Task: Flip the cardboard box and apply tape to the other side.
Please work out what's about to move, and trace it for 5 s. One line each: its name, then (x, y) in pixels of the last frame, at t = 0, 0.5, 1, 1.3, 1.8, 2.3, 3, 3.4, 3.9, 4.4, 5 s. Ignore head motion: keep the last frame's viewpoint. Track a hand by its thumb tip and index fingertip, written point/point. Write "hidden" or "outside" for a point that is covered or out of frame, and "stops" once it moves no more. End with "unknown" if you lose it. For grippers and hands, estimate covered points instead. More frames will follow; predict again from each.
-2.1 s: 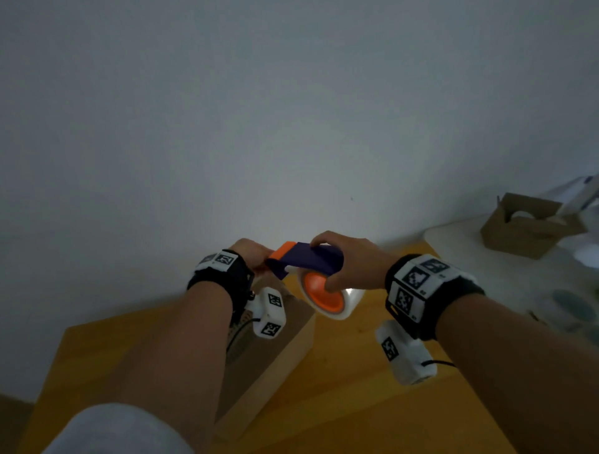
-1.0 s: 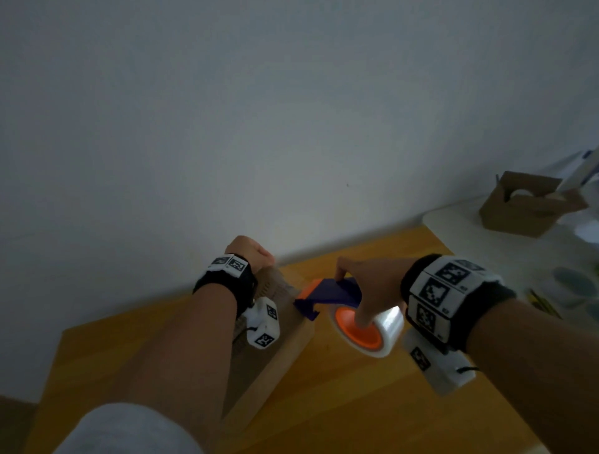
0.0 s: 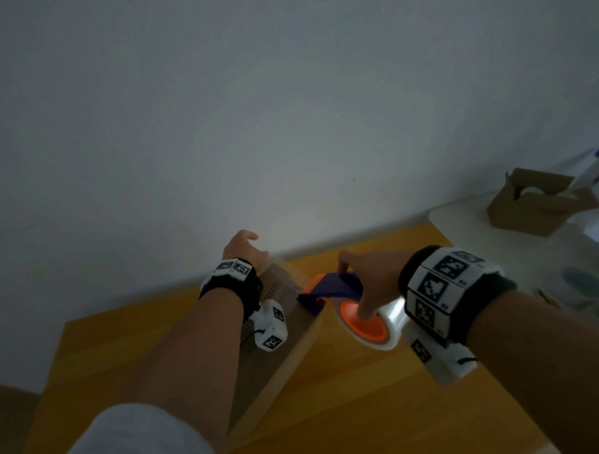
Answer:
brown cardboard box with yellow label: (270, 348) (269, 355) (272, 356) (278, 357) (282, 361) (283, 359) (285, 362) (276, 362) (287, 355) (291, 352) (300, 348)
purple and orange tape dispenser: (352, 304) (350, 302) (359, 306) (370, 312) (388, 322) (370, 309) (366, 304) (364, 272) (347, 261) stops
left hand: (268, 252)/(260, 241) (287, 275)/(291, 274) (287, 276)/(291, 275) (287, 275)/(292, 275) (290, 276)/(295, 277) (290, 277)/(293, 277) (291, 277)/(292, 277) (275, 273)/(273, 276) (254, 285)/(241, 285) (250, 286)/(253, 279) (294, 270)/(300, 268)
right hand: (359, 318)/(341, 275) (358, 314)/(340, 272) (373, 319)/(350, 275) (387, 326)/(361, 281) (404, 336)/(375, 294) (381, 296)/(359, 283) (375, 302)/(368, 285) (363, 270)/(376, 271) (344, 260)/(362, 253) (351, 257)/(369, 255) (348, 260)/(365, 259)

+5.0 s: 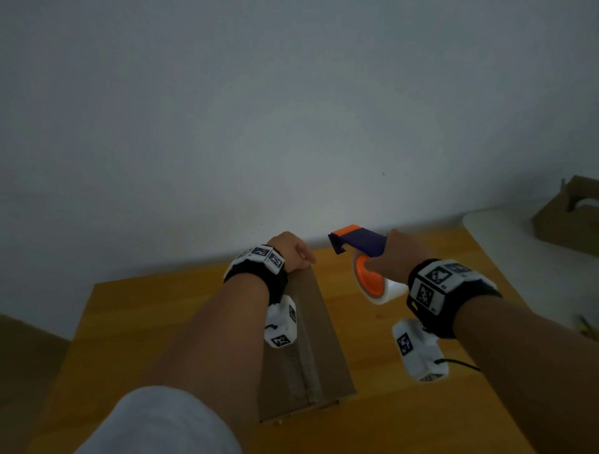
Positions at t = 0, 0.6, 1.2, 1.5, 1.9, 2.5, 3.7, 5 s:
brown cardboard box with yellow label: (303, 344) (318, 317) (305, 319) (292, 318) (290, 313) (263, 332) (257, 330) (257, 330)
purple and orange tape dispenser: (367, 259) (369, 250) (338, 234) (349, 229) (348, 232) (334, 227) (311, 236) (315, 261)
left hand: (308, 262)/(315, 261) (281, 249)/(281, 243) (272, 290)/(275, 252) (257, 303)/(234, 282) (295, 292)/(273, 266) (259, 231)/(260, 237) (265, 219)/(267, 224) (246, 241)/(240, 246)
right hand: (365, 259)/(383, 260) (367, 252)/(385, 246) (335, 238)/(357, 224) (348, 232)/(371, 219) (351, 237)/(369, 224) (346, 243)/(354, 219) (325, 256)/(310, 203) (311, 260)/(294, 227)

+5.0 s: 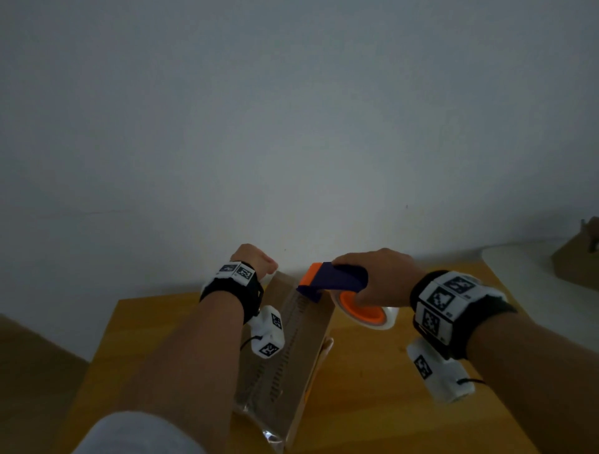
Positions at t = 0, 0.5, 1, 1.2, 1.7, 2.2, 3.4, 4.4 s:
brown cardboard box with yellow label: (284, 358) (284, 358) (284, 358) (285, 359) (290, 362) (292, 364) (300, 365) (303, 368)
purple and orange tape dispenser: (349, 291) (350, 291) (349, 292) (349, 293) (350, 291) (373, 297) (390, 306) (393, 309)
left hand: (276, 267)/(269, 270) (281, 269)/(278, 270) (286, 263)/(286, 257) (289, 277)/(291, 274) (300, 279)/(302, 278) (302, 280)/(303, 280) (303, 283)/(301, 280) (319, 294)/(310, 287)
right hand: (346, 290)/(328, 256) (346, 292)/(329, 260) (345, 291)/(327, 261) (345, 291)/(328, 260) (349, 293)/(329, 262) (387, 303)/(354, 267) (410, 313)/(370, 279) (410, 315)/(376, 283)

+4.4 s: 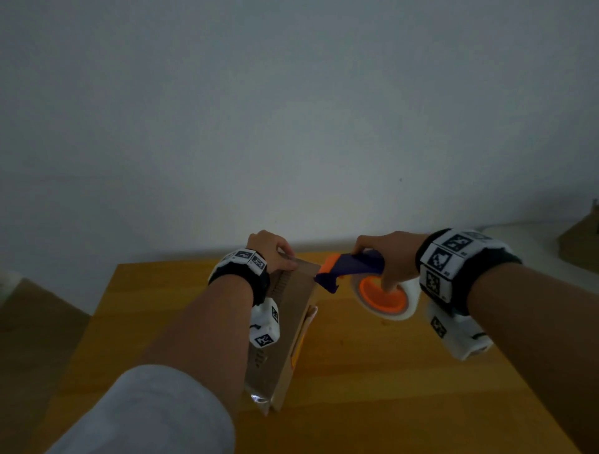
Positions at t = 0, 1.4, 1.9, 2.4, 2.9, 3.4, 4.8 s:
brown cardboard box with yellow label: (279, 332) (286, 334) (269, 328) (265, 326) (259, 337) (256, 325) (271, 265)
purple and orange tape dispenser: (369, 280) (385, 279) (360, 280) (349, 291) (343, 294) (335, 297) (335, 297)
left hand: (300, 264)/(292, 257) (300, 264)/(291, 261) (270, 258)/(275, 252) (266, 258)/(264, 254) (252, 261)/(249, 260) (252, 266)/(247, 260) (228, 265)/(218, 268)
right hand: (383, 286)/(354, 255) (383, 287)/(381, 273) (362, 291)/(350, 266) (347, 286)/(341, 280) (291, 263)/(299, 272) (313, 260)/(321, 265) (334, 261)/(335, 265)

